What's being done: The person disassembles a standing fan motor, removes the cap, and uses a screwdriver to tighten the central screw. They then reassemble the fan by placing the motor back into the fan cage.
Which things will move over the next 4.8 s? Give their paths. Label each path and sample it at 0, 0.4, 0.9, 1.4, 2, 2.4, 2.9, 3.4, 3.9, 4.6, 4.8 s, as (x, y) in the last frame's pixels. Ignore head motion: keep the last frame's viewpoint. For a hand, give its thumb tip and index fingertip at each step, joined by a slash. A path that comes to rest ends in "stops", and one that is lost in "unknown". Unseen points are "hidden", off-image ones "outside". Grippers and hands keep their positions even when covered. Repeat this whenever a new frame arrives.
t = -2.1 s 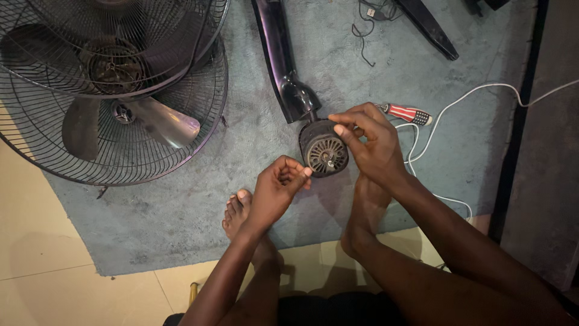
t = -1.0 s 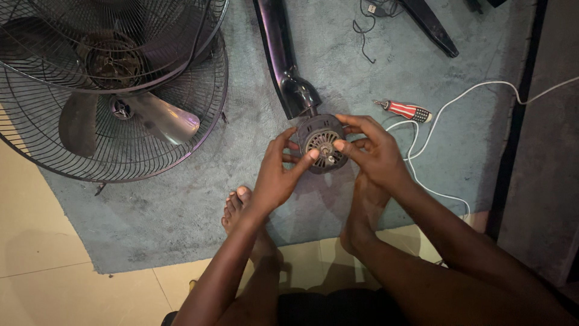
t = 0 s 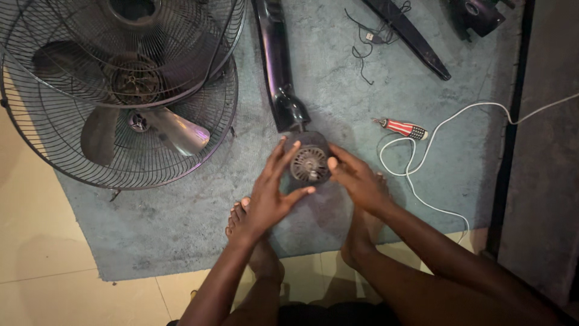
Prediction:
left hand: (314, 193)/(297, 143) (303, 189)/(285, 144) (304, 188)/(291, 146) (300, 188)/(290, 144) (329, 172)/(278, 132) (325, 171)/(278, 133) (326, 185)/(285, 143) (326, 179)/(281, 140) (326, 176)/(277, 137) (315, 190)/(274, 134) (297, 177)/(278, 136)
right hand: (333, 163)/(328, 146) (325, 164)/(318, 149) (321, 171)/(311, 146) (318, 179)/(313, 148) (305, 110)/(310, 86) (264, 97)/(270, 79) (273, 106)/(280, 84) (281, 90)/(291, 82) (302, 89)/(283, 93) (312, 106)/(312, 93) (315, 141)/(314, 122)

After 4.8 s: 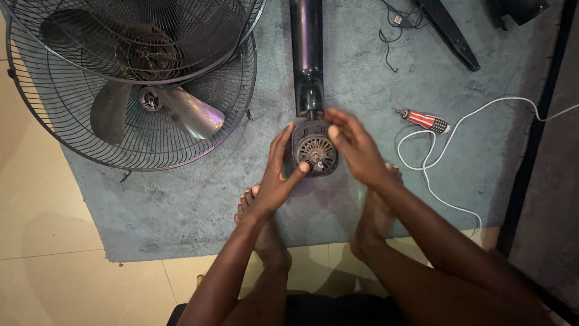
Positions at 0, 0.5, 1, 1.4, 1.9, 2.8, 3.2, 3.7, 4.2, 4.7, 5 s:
left hand: (310, 166)/(291, 123) (319, 188)/(296, 120) (325, 178)/(295, 118) (320, 173)/(296, 116) (322, 176)/(297, 117) (333, 181)/(317, 133) (328, 175)/(315, 135) (331, 176)/(317, 134) (332, 178)/(319, 134) (314, 183)/(293, 135) (179, 145)/(170, 138)
right hand: (330, 130)/(329, 111) (320, 190)/(317, 130) (315, 179)/(311, 134) (318, 177)/(310, 134) (319, 180)/(311, 134) (319, 164)/(315, 156) (322, 160)/(314, 152) (324, 160)/(316, 152) (318, 162)/(312, 151) (319, 168)/(317, 154) (327, 161)/(324, 150)

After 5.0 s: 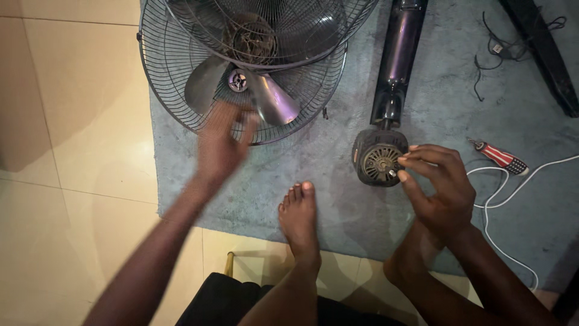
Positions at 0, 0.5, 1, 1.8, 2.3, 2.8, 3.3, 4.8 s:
small round black blade cap: (239, 81) (240, 77) (238, 77) (237, 77) (236, 74) (241, 122) (407, 150) (420, 119)
left hand: (255, 122)/(249, 114) (233, 88)/(227, 64) (234, 92)/(230, 73) (247, 92)/(231, 65) (240, 87)/(230, 72) (249, 137)/(241, 122) (403, 173)/(416, 132) (334, 153)/(332, 144)
right hand: (401, 173)/(403, 161) (405, 166)/(404, 157) (405, 164)/(403, 157) (404, 166)/(402, 158) (405, 166)/(403, 158) (411, 165)/(412, 155) (426, 164)/(425, 140) (409, 127)/(414, 119)

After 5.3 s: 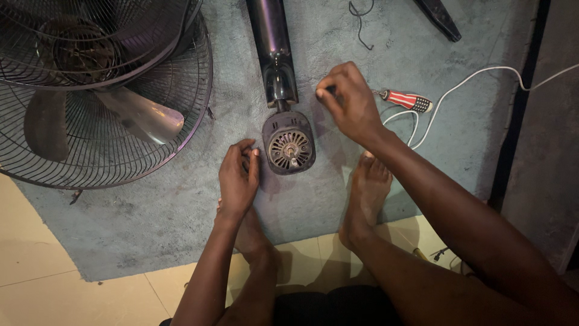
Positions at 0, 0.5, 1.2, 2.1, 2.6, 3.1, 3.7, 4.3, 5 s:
left hand: (257, 152)/(251, 144) (255, 151)/(249, 137) (257, 151)/(251, 138) (313, 173)/(285, 119) (312, 176)/(292, 123) stops
right hand: (318, 94)/(322, 88) (343, 90)/(345, 84) (323, 91)/(327, 89) (328, 142)/(322, 130) (312, 156)/(308, 145) (309, 152)/(310, 144) (315, 146)/(318, 140) (319, 138)/(322, 136) (313, 146)/(321, 142)

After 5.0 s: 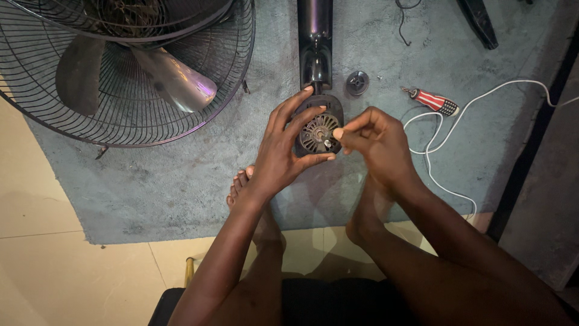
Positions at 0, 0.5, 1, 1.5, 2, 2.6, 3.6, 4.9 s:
stars-and-stripes screwdriver: (432, 101) (432, 101) (432, 101) (432, 101) (432, 101) (432, 101) (432, 101) (383, 143)
right hand: (338, 135)/(347, 132) (335, 135)/(345, 134) (349, 139)/(356, 129) (334, 140)/(339, 131) (336, 140)/(339, 132) (335, 143)/(335, 130) (425, 97)/(430, 83) (377, 159)/(388, 127)

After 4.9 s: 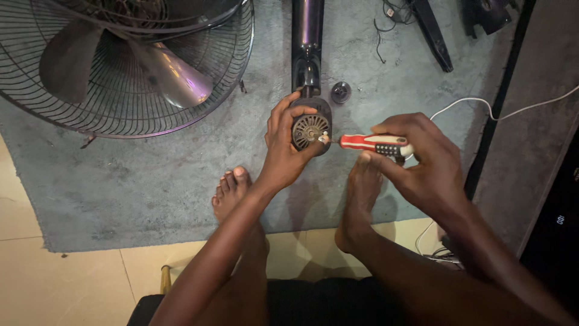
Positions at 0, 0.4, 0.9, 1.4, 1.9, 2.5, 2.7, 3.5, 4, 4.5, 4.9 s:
stars-and-stripes screwdriver: (371, 143) (360, 139) (356, 140) (353, 142) (353, 142) (344, 138) (344, 140) (353, 137) (348, 135) stops
left hand: (325, 143)/(311, 111) (324, 142)/(311, 112) (323, 145)/(312, 112) (324, 144)/(313, 112) (325, 144)/(314, 112) (324, 144)/(312, 111) (330, 153)/(313, 111) stops
right hand: (366, 156)/(377, 128) (357, 152)/(364, 127) (352, 154)/(355, 131) (352, 161)/(350, 138) (354, 161)/(351, 138) (345, 164)/(366, 145) (334, 162)/(352, 130) (349, 156)/(377, 139) (343, 157)/(366, 131) (343, 153)/(368, 121) (339, 158)/(359, 127)

